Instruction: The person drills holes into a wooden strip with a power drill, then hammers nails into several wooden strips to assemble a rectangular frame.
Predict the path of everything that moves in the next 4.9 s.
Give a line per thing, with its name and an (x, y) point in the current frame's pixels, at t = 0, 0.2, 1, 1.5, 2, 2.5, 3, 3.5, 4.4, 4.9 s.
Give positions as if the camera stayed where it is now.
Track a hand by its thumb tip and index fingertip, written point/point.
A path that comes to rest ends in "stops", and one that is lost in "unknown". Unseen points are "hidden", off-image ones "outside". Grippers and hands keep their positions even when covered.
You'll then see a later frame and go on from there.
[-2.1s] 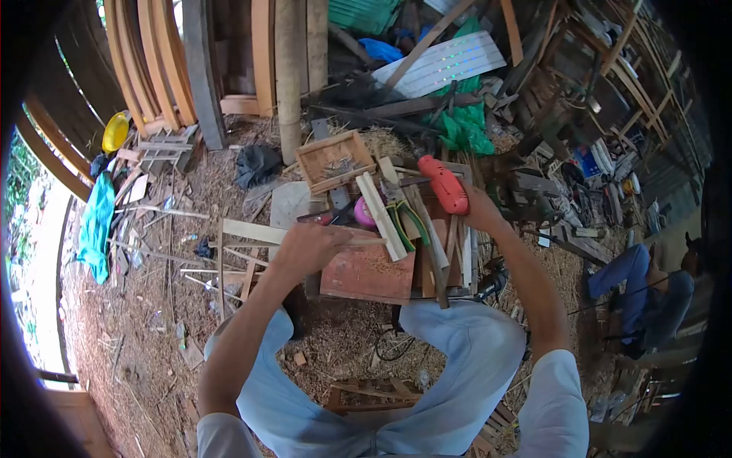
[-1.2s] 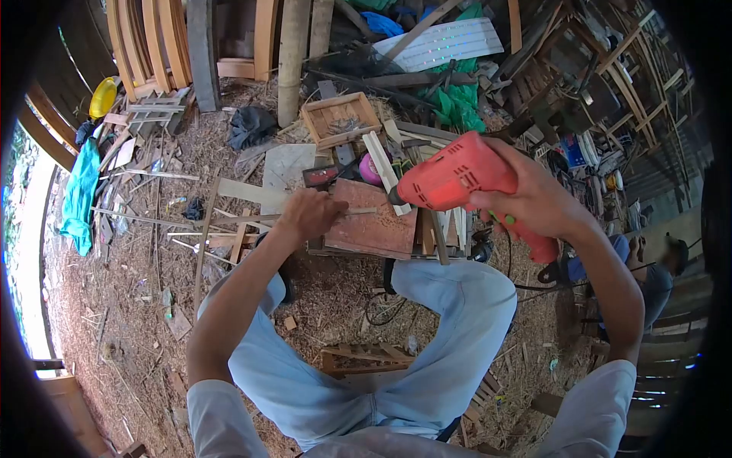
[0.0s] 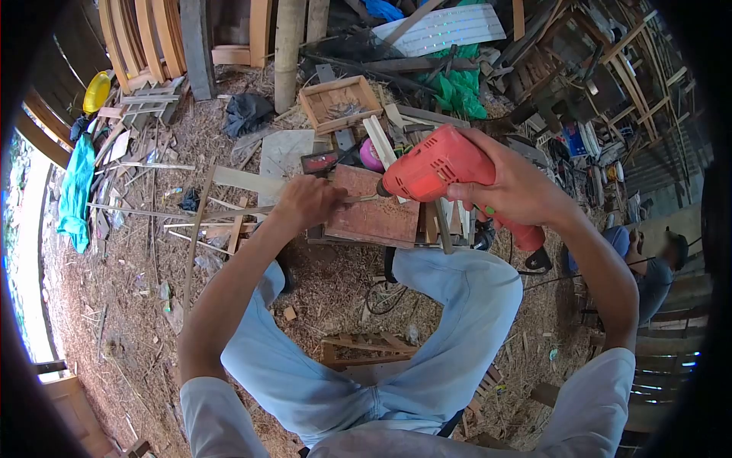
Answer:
red power drill: (446, 167) (446, 168) (432, 165) (418, 171) (502, 122) (454, 146) (445, 147) (454, 151) stops
U-shaped wooden strip frame: (248, 181) (248, 180) (253, 180) (254, 176) (248, 180) (255, 159) (260, 148) (225, 135) (234, 143) (240, 141)
left hand: (338, 201)/(340, 193) (338, 201)/(338, 193) (340, 201)/(340, 189) (340, 200)/(337, 192) (335, 198)/(336, 189) (348, 165)/(340, 157) (361, 162)/(354, 155) (333, 141)/(331, 134) (316, 134)/(313, 132) (323, 135)/(320, 131)
right hand: (453, 193)/(457, 134) (453, 193)/(454, 132) (441, 194)/(435, 127) (424, 199)/(413, 136) (511, 150)/(508, 94) (471, 167)/(462, 139) (452, 185)/(458, 139) (359, 139)/(358, 116) (442, 171)/(451, 182) (422, 145)/(427, 140)

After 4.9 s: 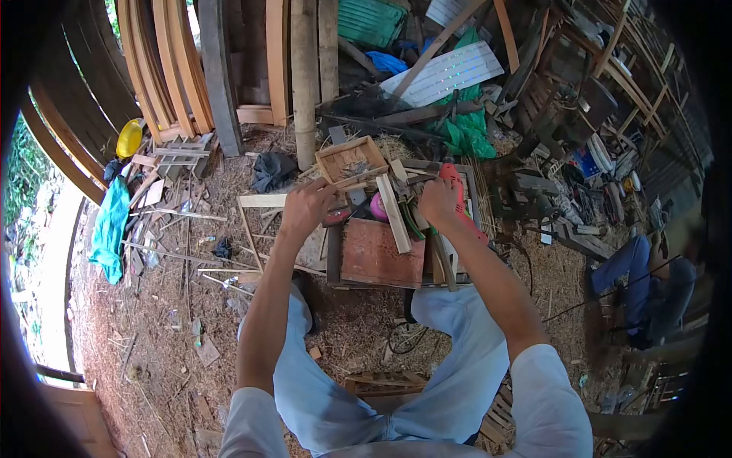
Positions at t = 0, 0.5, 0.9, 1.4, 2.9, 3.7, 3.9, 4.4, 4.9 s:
wooden-handled hammer: (438, 243) (429, 234) (367, 163) (345, 157) (290, 202) (387, 202) (368, 206) (360, 201) (357, 203)
U-shaped wooden strip frame: (265, 200) (261, 203) (255, 201) (248, 198) (314, 195) (362, 218) (355, 223) stops
left hand: (334, 194)/(331, 190) (330, 196)/(325, 192) (319, 188)/(315, 186) (310, 183)/(307, 181) (309, 168)/(305, 173) (348, 225)/(341, 210) (352, 232)/(344, 219) stops
right hand: (425, 194)/(429, 189) (408, 173)/(420, 164) (365, 160)/(366, 153) (354, 160)/(357, 158) (293, 141)/(290, 140) (378, 205)/(386, 197) (365, 211)/(374, 203) (362, 213)/(374, 207) (361, 214)/(371, 208)

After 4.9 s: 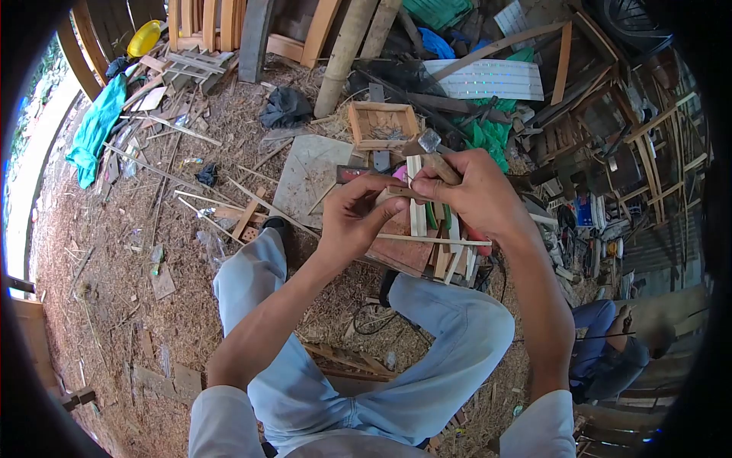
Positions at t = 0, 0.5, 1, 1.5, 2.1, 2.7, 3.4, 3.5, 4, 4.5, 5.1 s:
wooden-handled hammer: (447, 173) (450, 171) (443, 171) (452, 169) (437, 172) (411, 187) (389, 196) (389, 196) (486, 209) (489, 210) (469, 217)
U-shaped wooden strip frame: (400, 192) (402, 191) (402, 191) (409, 194) (405, 196) (389, 205) (381, 206) (380, 203) (411, 195) stops
right hand: (417, 184)/(424, 181) (421, 182)/(429, 180) (420, 180)/(432, 180) (423, 174)/(435, 172) (415, 174)/(425, 169) (404, 198)/(414, 184) (402, 208)/(398, 180) (403, 206)/(401, 176) (464, 197)/(456, 173) (476, 216)/(481, 181) (463, 224)/(460, 194)

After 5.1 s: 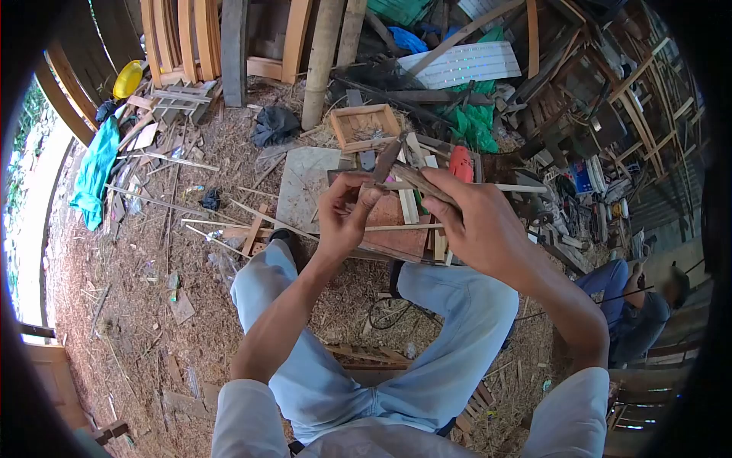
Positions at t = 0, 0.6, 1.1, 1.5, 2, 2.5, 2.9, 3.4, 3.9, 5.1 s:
wooden-handled hammer: (438, 192) (431, 191) (438, 178) (425, 190) (441, 176) (428, 182) (429, 188) (439, 177) (431, 180) (430, 178)

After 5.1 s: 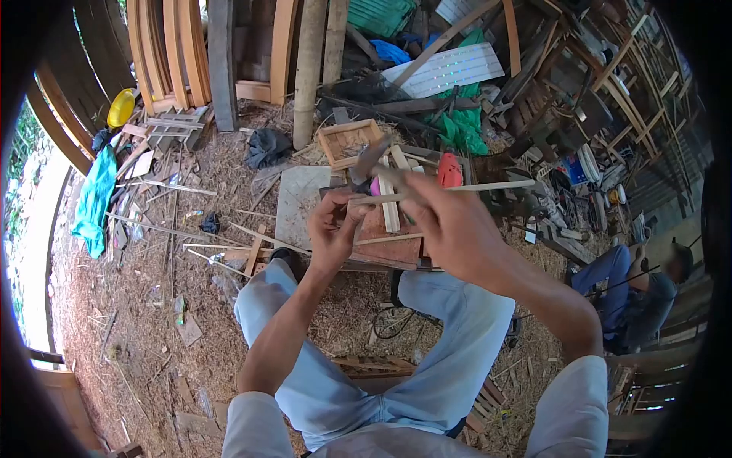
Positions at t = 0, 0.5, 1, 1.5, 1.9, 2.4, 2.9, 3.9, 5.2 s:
wooden-handled hammer: (408, 189) (401, 213) (444, 188) (437, 192) (455, 181) (448, 197) (460, 208) (459, 200) (402, 242)
U-shaped wooden strip frame: (372, 200) (366, 202) (364, 181) (362, 180) (313, 129) (360, 44) (359, 13) (388, 71) (283, 139)
left hand: (363, 203)/(358, 194) (362, 204)/(357, 196) (352, 181)/(359, 176) (348, 175)/(355, 175) (346, 62)/(345, 65) (304, 188)/(310, 178) (287, 145)/(297, 138) (308, 165)/(315, 164) (299, 155)/(295, 151)
right hand: (412, 206)/(406, 183) (409, 220)/(403, 197) (419, 193)/(430, 184) (415, 192)/(429, 193) (437, 170)/(447, 169) (433, 154)/(430, 163) (439, 170)/(438, 176) (454, 153)/(443, 155) (362, 207)/(359, 202)

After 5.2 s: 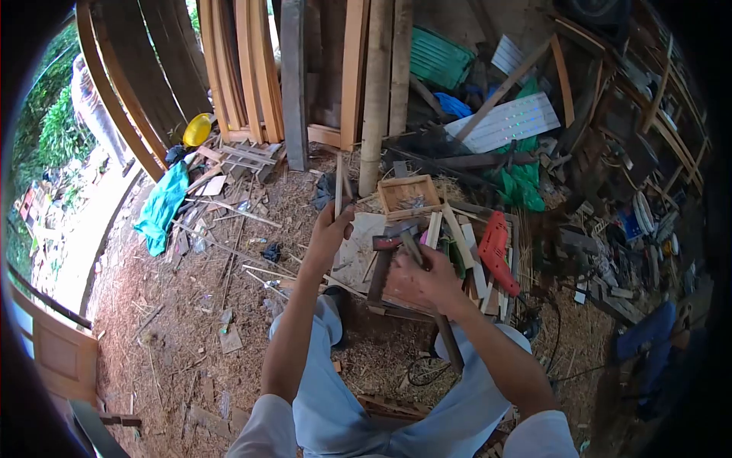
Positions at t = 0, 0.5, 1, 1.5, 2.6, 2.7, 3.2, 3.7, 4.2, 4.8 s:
wooden-handled hammer: (433, 292) (423, 275) (431, 264) (447, 263) (346, 304) (350, 309) (358, 320) (356, 316) (348, 312) (327, 297)
U-shaped wooden strip frame: (340, 189) (348, 196) (347, 219) (354, 239) (319, 267) (320, 269) stops
long thin wooden strip: hidden hidden hidden hidden (371, 252) (371, 252) (371, 252) (371, 252) (366, 264) (300, 267)
left hand: (352, 205)/(350, 201) (346, 203)/(350, 215) (350, 216)/(349, 216) (362, 231)/(356, 231) (323, 268)/(324, 260) (329, 277)/(331, 270) (348, 278)/(347, 270) (349, 282)/(346, 273) (338, 293)/(333, 295) (278, 294)/(274, 302)
right hand: (401, 257)/(401, 251) (395, 241)/(395, 242) (408, 226)/(408, 227) (425, 227)/(424, 228) (342, 289)/(347, 289) (346, 292)/(352, 293) (356, 302)/(362, 302) (353, 299)/(361, 298) (345, 280)/(354, 287) (320, 293)/(321, 292)

